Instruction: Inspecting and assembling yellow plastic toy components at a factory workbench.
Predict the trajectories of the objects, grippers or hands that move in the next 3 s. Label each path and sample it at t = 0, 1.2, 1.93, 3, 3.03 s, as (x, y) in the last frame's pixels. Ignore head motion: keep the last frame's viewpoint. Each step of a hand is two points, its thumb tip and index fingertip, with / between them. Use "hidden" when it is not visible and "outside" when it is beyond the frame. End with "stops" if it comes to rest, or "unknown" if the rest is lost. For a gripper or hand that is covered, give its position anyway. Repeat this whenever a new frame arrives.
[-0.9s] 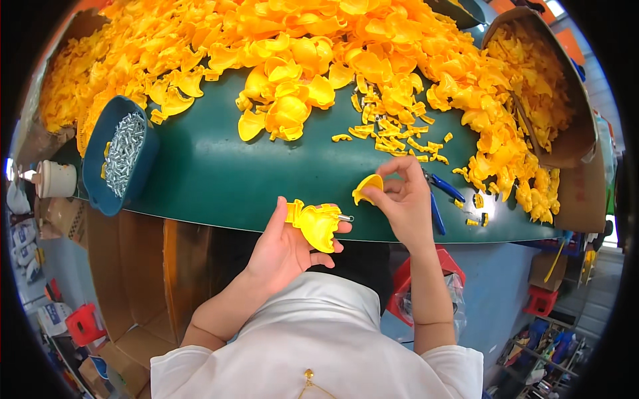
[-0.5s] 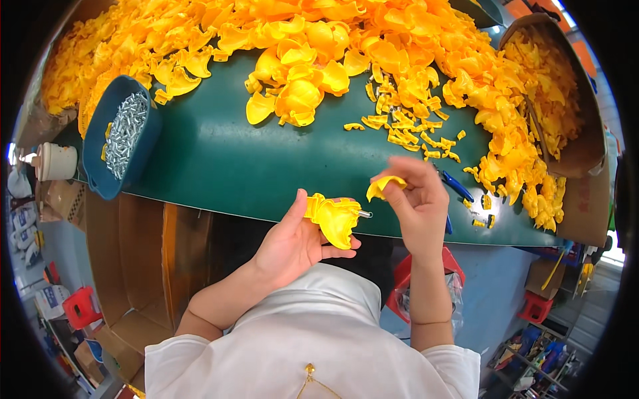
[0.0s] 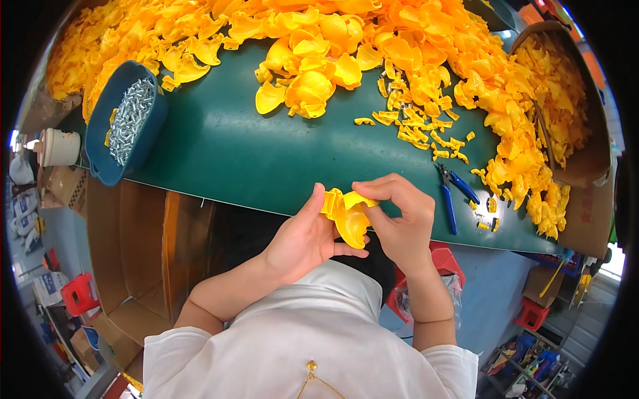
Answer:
yellow plastic toy shell with metal pin: (348, 221) (372, 232) (398, 190) (328, 204) (330, 203)
small curved yellow plastic piece: (357, 200) (370, 211) hidden hidden hidden
left hand: (314, 181)/(363, 200) (323, 172)/(371, 196) (374, 170)/(394, 165) (301, 208)/(330, 161) (303, 209)/(330, 160)
right hand: (366, 202)/(361, 193) (391, 217)/(383, 196) (505, 117)/(511, 104) (389, 207)/(388, 175) (392, 203)/(395, 170)

